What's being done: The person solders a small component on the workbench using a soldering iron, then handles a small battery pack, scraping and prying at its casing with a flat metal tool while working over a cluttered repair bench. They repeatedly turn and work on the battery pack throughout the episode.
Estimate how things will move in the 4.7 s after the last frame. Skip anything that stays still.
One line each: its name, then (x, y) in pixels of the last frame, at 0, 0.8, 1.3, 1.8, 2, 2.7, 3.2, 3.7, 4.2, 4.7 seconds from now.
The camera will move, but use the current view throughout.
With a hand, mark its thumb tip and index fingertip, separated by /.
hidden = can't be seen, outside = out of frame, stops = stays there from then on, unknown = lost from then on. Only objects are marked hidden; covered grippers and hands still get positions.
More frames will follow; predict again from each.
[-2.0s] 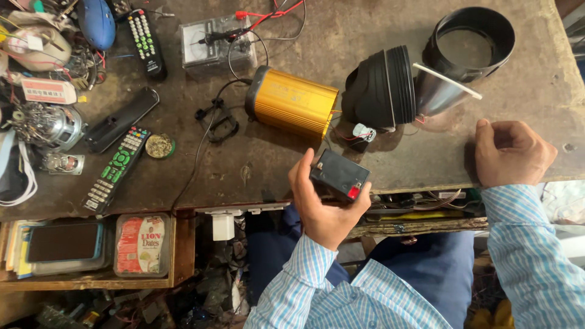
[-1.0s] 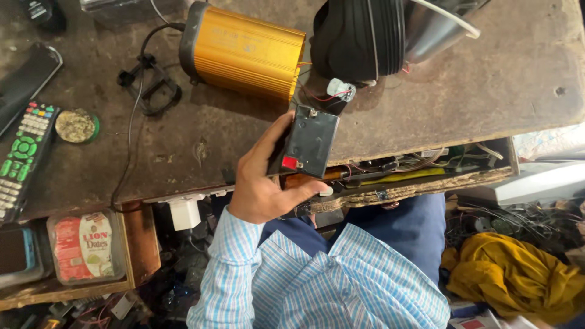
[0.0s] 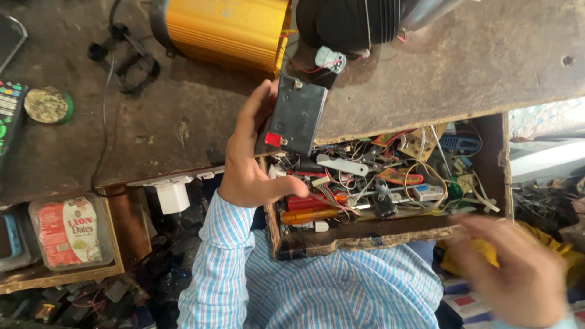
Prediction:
small black battery with red terminal: (294, 116) (294, 116) (293, 119) (293, 119) (293, 119) (293, 119) (293, 119) (294, 121) (280, 129) (280, 127)
flat metal blade tool: (343, 165) (364, 159) (413, 149) (351, 160) (316, 194) (307, 259) (323, 273) (377, 178) (304, 105) (294, 111)
left hand: (304, 193)/(263, 87) (280, 204)/(257, 180) (321, 162)/(266, 82) (318, 163)/(241, 108) (298, 210)/(283, 188) (311, 224)/(315, 219) (313, 230)/(316, 230) (333, 156)/(252, 93) (295, 165)/(271, 83) (295, 171)/(270, 86)
right hand: (461, 244)/(464, 225) (367, 178)/(365, 166) (416, 171)/(414, 157) (364, 182)/(357, 161) (340, 213)/(335, 196) (360, 221)/(355, 211) (378, 223)/(346, 219) (396, 185)/(387, 170) (346, 122)/(345, 103) (338, 142)/(336, 135)

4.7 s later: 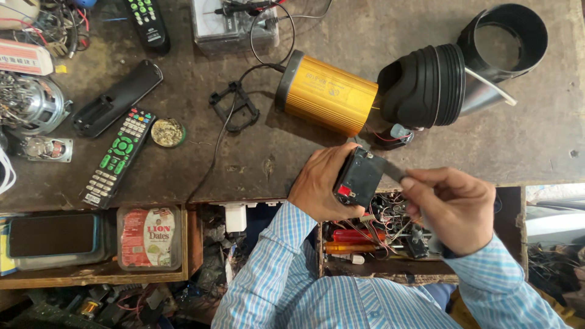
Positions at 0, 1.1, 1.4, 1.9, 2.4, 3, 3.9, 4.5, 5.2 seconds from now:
flat metal blade tool: (402, 177) (387, 187) (394, 171) (393, 167) (389, 180) (389, 184) (381, 200) (398, 172) (439, 189)
right hand: (403, 195)/(401, 189) (393, 191)/(391, 182) (403, 182)/(401, 175) (403, 175)/(402, 169) (401, 190)/(397, 186) (405, 191)/(402, 186) (397, 199)/(397, 199) (401, 188)/(399, 185) (434, 171)/(434, 163)

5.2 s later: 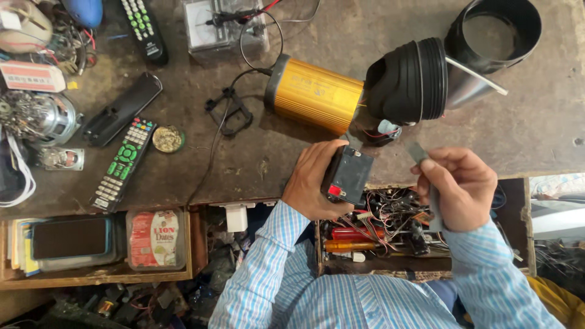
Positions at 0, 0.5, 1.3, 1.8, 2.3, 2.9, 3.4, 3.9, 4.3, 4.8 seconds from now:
small black battery with red terminal: (348, 175) (363, 168) (371, 174) (373, 175) (366, 175) (363, 169) (360, 176) (367, 188) (372, 192) (380, 185)
flat metal blade tool: (430, 183) (421, 210) (396, 203) (401, 202) (390, 203) (391, 195) (393, 187) (420, 186) (430, 186) (429, 184)
left hand: (350, 200)/(343, 142) (371, 191)/(350, 141) (375, 198)/(358, 145) (374, 199)/(360, 146) (372, 198)/(354, 146) (372, 193)/(348, 141) (377, 197)/(338, 154) (392, 206)/(344, 165) (384, 209)/(359, 174) (386, 195)/(363, 165)
right hand: (424, 165)/(424, 157) (418, 217)/(417, 203) (408, 219)/(408, 204) (417, 219)/(409, 201) (405, 223)/(396, 201) (414, 217)/(397, 190) (424, 214)/(406, 183) (429, 193)/(421, 192) (434, 190)/(428, 196) (432, 188)/(430, 196)

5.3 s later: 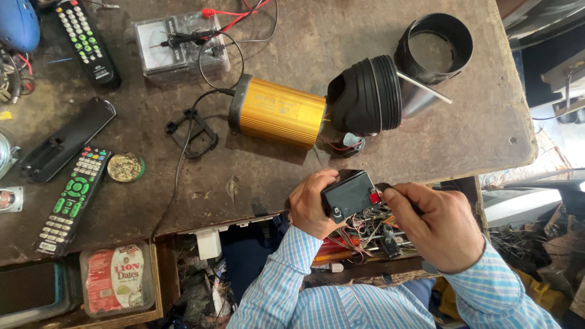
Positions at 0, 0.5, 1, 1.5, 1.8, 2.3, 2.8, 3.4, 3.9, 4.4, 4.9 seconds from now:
small black battery with red terminal: (349, 196) (351, 194) (350, 187) (350, 188) (349, 187) (345, 187) (344, 185) (336, 180) (337, 180) (337, 179) (328, 186)
flat metal blade tool: (400, 196) (397, 196) (373, 176) (389, 179) (393, 175) (390, 178) (376, 179) (370, 180) (386, 219) (368, 179) (386, 228)
left hand: (354, 202)/(330, 178) (352, 198)/(329, 178) (361, 201)/(328, 170) (360, 203)/(327, 171) (361, 202)/(327, 171) (361, 200)/(327, 171) (361, 200)/(326, 170) (358, 204)/(320, 153) (360, 195)/(313, 156) (356, 197)/(316, 151) (351, 210)/(323, 156)
right hand: (389, 196)/(390, 195) (385, 194)/(390, 195) (373, 186)/(384, 192) (377, 180)/(382, 183) (382, 175)/(382, 188) (379, 180)/(380, 186) (374, 170)/(380, 189) (375, 177)/(373, 195) (372, 179)/(368, 200) (369, 173)/(375, 195) (375, 207)/(369, 220)

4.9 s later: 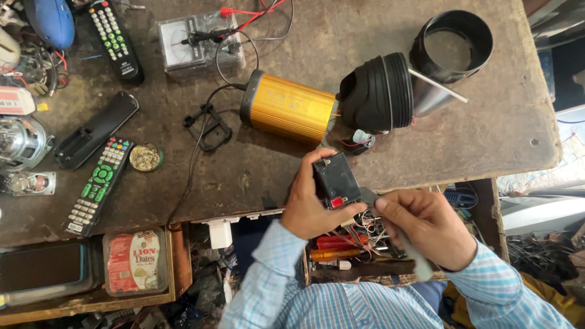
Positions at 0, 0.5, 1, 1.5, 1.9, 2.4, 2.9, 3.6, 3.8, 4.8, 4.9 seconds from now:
flat metal blade tool: (393, 226) (390, 215) (395, 235) (372, 190) (375, 179) (373, 181) (376, 198) (379, 207) (380, 206) (365, 199) (366, 197)
left hand: (358, 206)/(332, 151) (359, 207)/(332, 155) (361, 207)/(337, 155) (359, 209)/(342, 155) (360, 210)/(343, 156) (362, 210)/(343, 155) (361, 207)/(343, 154) (352, 209)/(339, 160) (351, 206)/(342, 162) (354, 223)/(351, 156) (354, 223)/(353, 157)
right hand: (383, 204)/(377, 217) (376, 203)/(372, 213) (373, 210)/(379, 230) (375, 186)/(373, 201) (371, 177)/(371, 191) (372, 177)/(371, 190) (376, 191)/(375, 211) (384, 199)/(374, 213) (384, 200)/(381, 220) (372, 193)/(364, 205) (371, 190)/(365, 202)

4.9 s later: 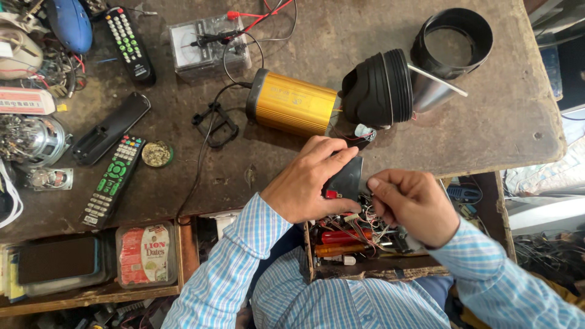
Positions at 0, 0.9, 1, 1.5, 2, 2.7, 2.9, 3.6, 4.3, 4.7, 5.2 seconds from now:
flat metal blade tool: (367, 189) (385, 199) (404, 209) (374, 213) (370, 209) (369, 211) (373, 207) (369, 211) (365, 207) (369, 209) hidden
left hand: (356, 213)/(354, 149) (358, 210)/(356, 152) (358, 211)/(356, 152) (355, 214)/(339, 136) (354, 213)/(339, 139) (356, 212)/(341, 142) (356, 213)/(339, 143) (356, 213)/(340, 143) (356, 212)/(340, 144) (356, 212)/(341, 144) (356, 211)/(346, 147)
right hand: (373, 183)/(367, 195) (395, 199)/(386, 206) (406, 199)/(393, 195) (395, 229)/(388, 208) (389, 227)/(380, 208) (382, 232)/(377, 211) (384, 229)/(381, 208) (380, 233)/(377, 212) (382, 230)/(377, 208) (379, 222)/(376, 207) (390, 231)/(386, 207)

